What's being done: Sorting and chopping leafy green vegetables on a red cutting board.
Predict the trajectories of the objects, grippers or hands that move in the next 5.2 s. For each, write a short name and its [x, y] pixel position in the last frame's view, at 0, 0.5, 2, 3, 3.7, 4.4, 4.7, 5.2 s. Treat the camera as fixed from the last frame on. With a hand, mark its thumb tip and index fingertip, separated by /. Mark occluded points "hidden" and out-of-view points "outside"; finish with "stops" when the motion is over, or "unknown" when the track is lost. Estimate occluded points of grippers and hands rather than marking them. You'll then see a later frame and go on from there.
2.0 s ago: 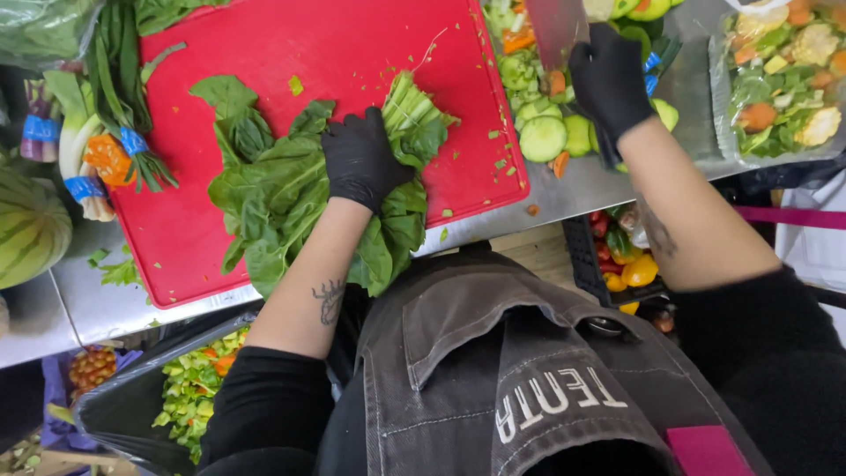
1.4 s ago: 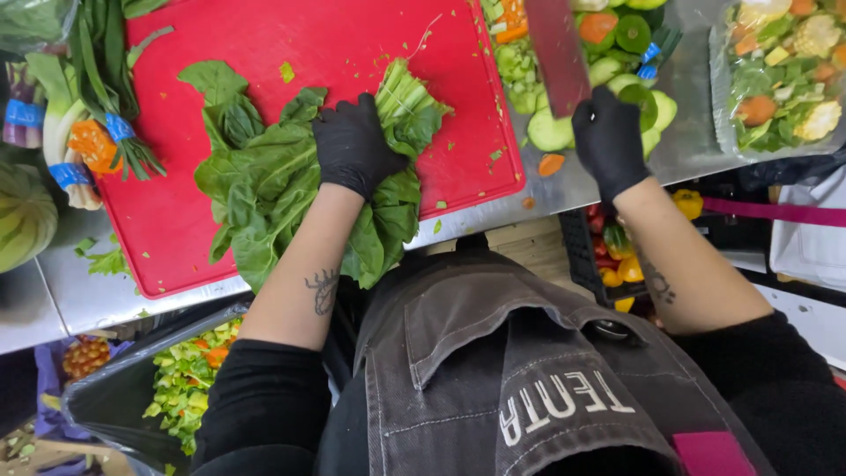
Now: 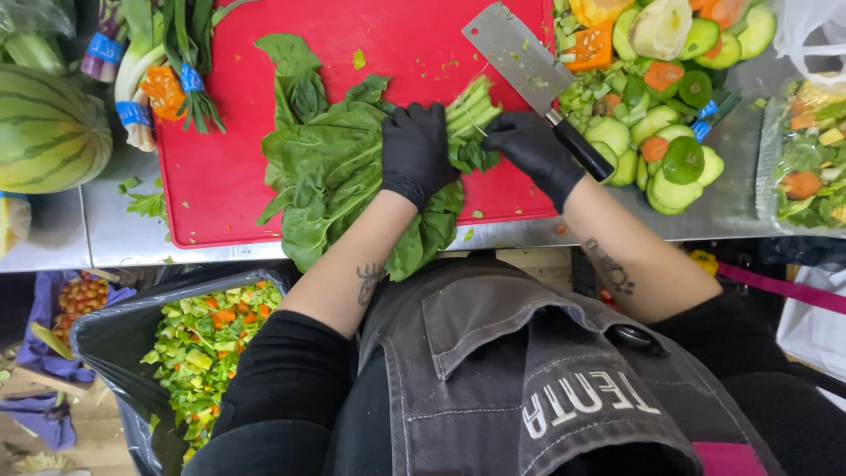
steel cleaver with black handle: [529, 73] [522, 59] [531, 73] [566, 35] [494, 46] [540, 39] [516, 76] [484, 47]
bunch of leafy greens: [368, 165] [365, 164] [362, 160] [383, 142] [381, 141] [382, 139] [380, 140] [376, 132]
left hand: [456, 170]/[433, 114] [455, 173]/[433, 116] [455, 169]/[430, 114] [476, 141]/[453, 84] [476, 136]/[459, 84] [476, 141]/[454, 84] [476, 138]/[455, 83] [474, 136]/[459, 94]
right hand: [485, 141]/[484, 141] [506, 100]/[516, 101] unknown

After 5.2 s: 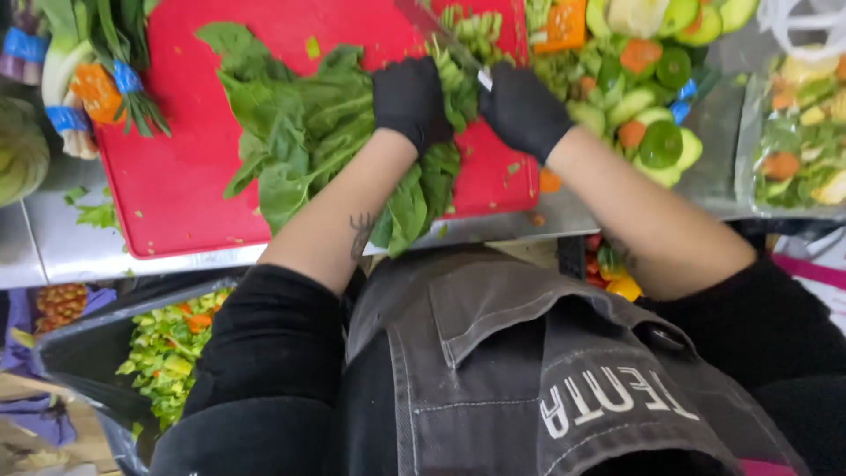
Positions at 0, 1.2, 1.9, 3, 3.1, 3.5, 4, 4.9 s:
steel cleaver with black handle: [449, 42] [474, 69] [459, 69] [433, 20] [485, 18] [438, 75] [448, 52] [423, 40]
left hand: [445, 136]/[427, 91] [448, 142]/[414, 79] [429, 159]/[377, 78] [418, 151]/[391, 94] [418, 150]/[389, 92] [420, 152]/[393, 93] [418, 151]/[389, 95] [418, 148]/[382, 94]
right hand: [486, 103]/[496, 97] [517, 134]/[529, 123] [504, 137]/[507, 132] [482, 82]/[487, 78] [515, 85]/[518, 84] [474, 153]/[482, 149] [493, 92]/[493, 79] [454, 83]/[468, 73]

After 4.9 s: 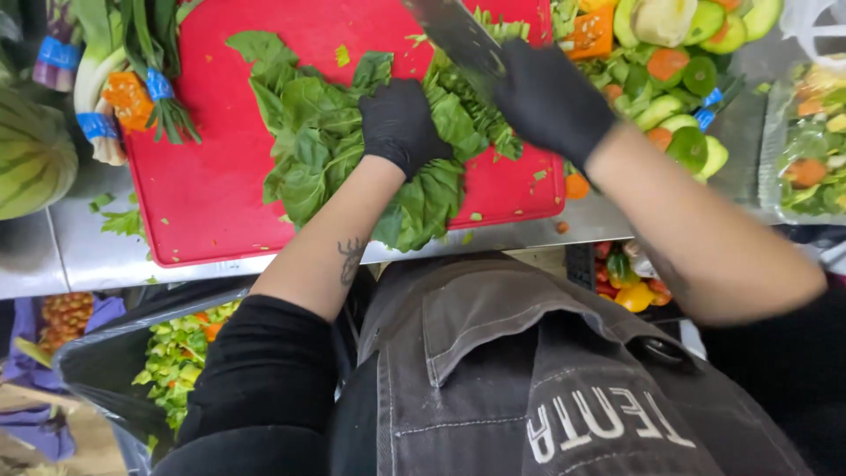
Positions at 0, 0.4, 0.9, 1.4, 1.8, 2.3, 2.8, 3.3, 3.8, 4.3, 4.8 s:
steel cleaver with black handle: [463, 40] [466, 102] [508, 40] [438, 61] [493, 33] [459, 100] [462, 103] [421, 57] [471, 94] [446, 57] [450, 96]
left hand: [448, 149]/[414, 94] [452, 151]/[414, 94] [449, 152]/[419, 96] [448, 152]/[418, 91] [444, 156]/[409, 90] [468, 157]/[394, 52] [405, 138]/[376, 64] [405, 148]/[388, 98] [412, 150]/[380, 87] [413, 150]/[384, 93] [419, 143]/[394, 93]
right hand: [492, 83]/[505, 73] [496, 169]/[505, 157] [527, 84]/[531, 70] [486, 118]/[492, 105] [526, 75]/[533, 71] [494, 174]/[504, 165] [503, 173]/[513, 157] [458, 128]/[464, 117] [507, 166]/[513, 161] [490, 111]/[493, 102] [485, 163]/[495, 150]

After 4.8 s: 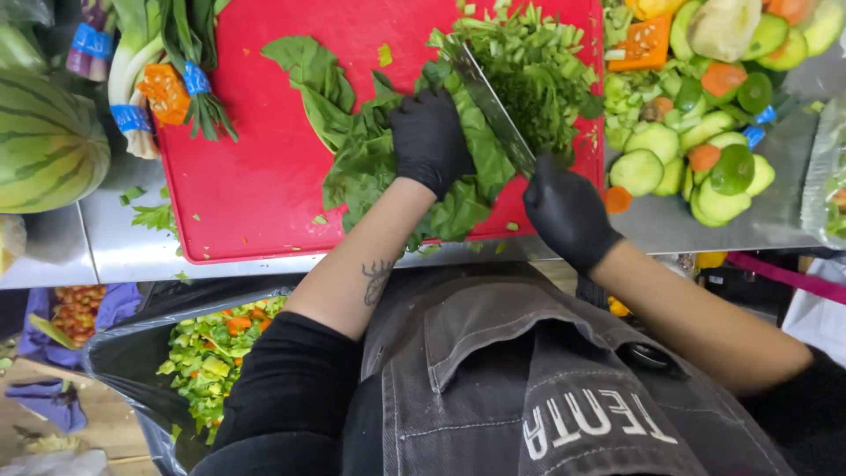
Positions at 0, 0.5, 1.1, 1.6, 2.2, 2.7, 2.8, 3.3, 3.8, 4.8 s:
steel cleaver with black handle: [497, 108] [485, 70] [465, 69] [498, 91] [492, 85] [497, 64] [518, 96] [472, 70] [463, 97] [443, 81]
left hand: [458, 152]/[437, 101] [469, 162]/[435, 101] [462, 156]/[437, 100] [475, 140]/[441, 83] [456, 164]/[416, 94] [453, 162]/[412, 100] [454, 160]/[412, 97] [451, 161]/[416, 98] [449, 160]/[419, 100] [451, 162]/[416, 105]
right hand: [528, 178]/[540, 166] [527, 115]/[533, 107] [507, 140]/[513, 133] [546, 163]/[556, 156] [526, 155]/[535, 147] [526, 84]/[532, 66] [557, 145]/[565, 137] [503, 115]/[510, 103] [503, 155]/[511, 144] [496, 155]/[502, 145]

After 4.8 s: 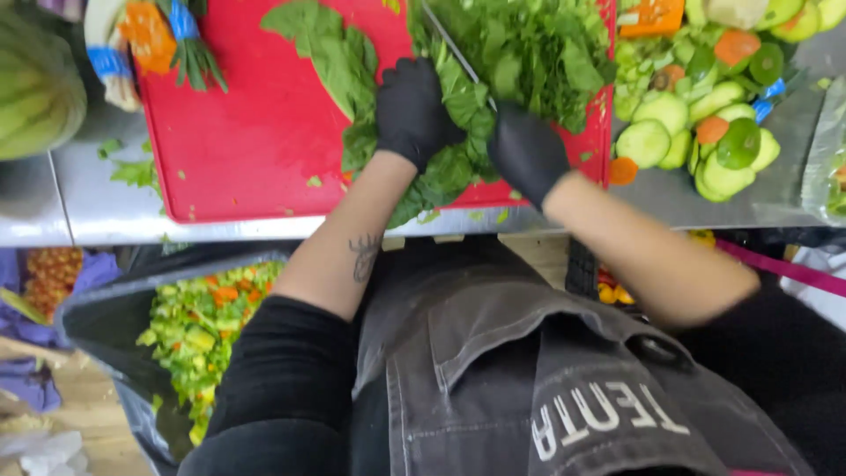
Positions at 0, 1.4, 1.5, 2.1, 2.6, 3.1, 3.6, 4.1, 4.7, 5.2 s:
steel cleaver with black handle: [453, 56] [485, 51] [485, 51] [459, 42] [454, 52] [446, 24] [444, 64] [413, 13] [439, 69] [405, 43]
bunch of leafy greens: [407, 112] [437, 112] [436, 112] [418, 107] [409, 83] [411, 96] [407, 100] [408, 94] [409, 104] [404, 107]
left hand: [458, 140]/[425, 78] [460, 99]/[411, 79] [455, 99]/[417, 78] [457, 96]/[390, 38] [430, 104]/[397, 57] [438, 103]/[398, 51] [419, 96]/[394, 61] [421, 99]/[412, 67] [440, 126]/[381, 48] [416, 116]/[397, 87]
right hand: [504, 135]/[511, 125] [526, 133]/[535, 125] [528, 131]/[537, 124] [506, 128]/[514, 117] [504, 125]/[513, 117] [486, 86]/[487, 72] [502, 133]/[510, 125] [458, 82]/[465, 73] [486, 138]/[499, 128] [451, 112]/[460, 99]

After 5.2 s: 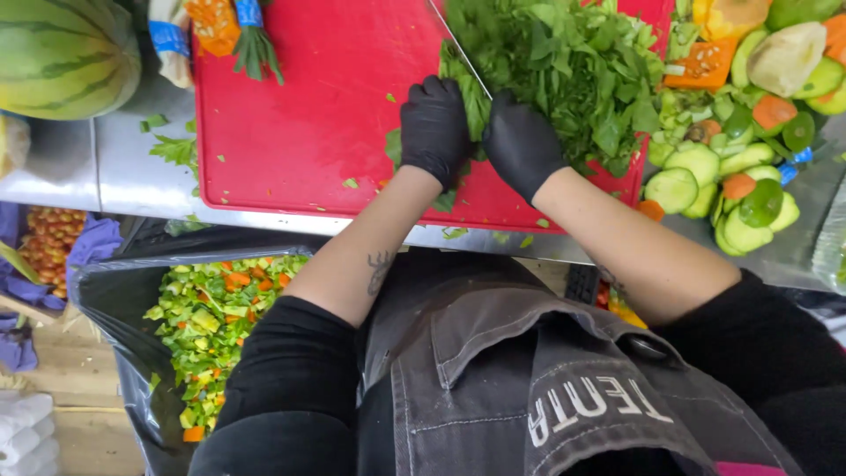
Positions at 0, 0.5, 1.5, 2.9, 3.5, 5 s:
steel cleaver with black handle: [460, 50] [486, 69] [461, 81] [434, 69] [446, 95] [430, 104]
bunch of leafy greens: [447, 112] [455, 103] [443, 112] [435, 107] [439, 119] [416, 120]
left hand: [457, 122]/[444, 92] [468, 141]/[426, 84] [476, 143]/[402, 54] [456, 157]/[420, 102] [453, 161]/[405, 83] [421, 149]/[406, 125]
right hand: [494, 124]/[505, 112] [527, 137]/[539, 135] [509, 153]/[519, 145] [475, 141]/[486, 138] [499, 165]/[509, 156] [474, 172]/[482, 163]

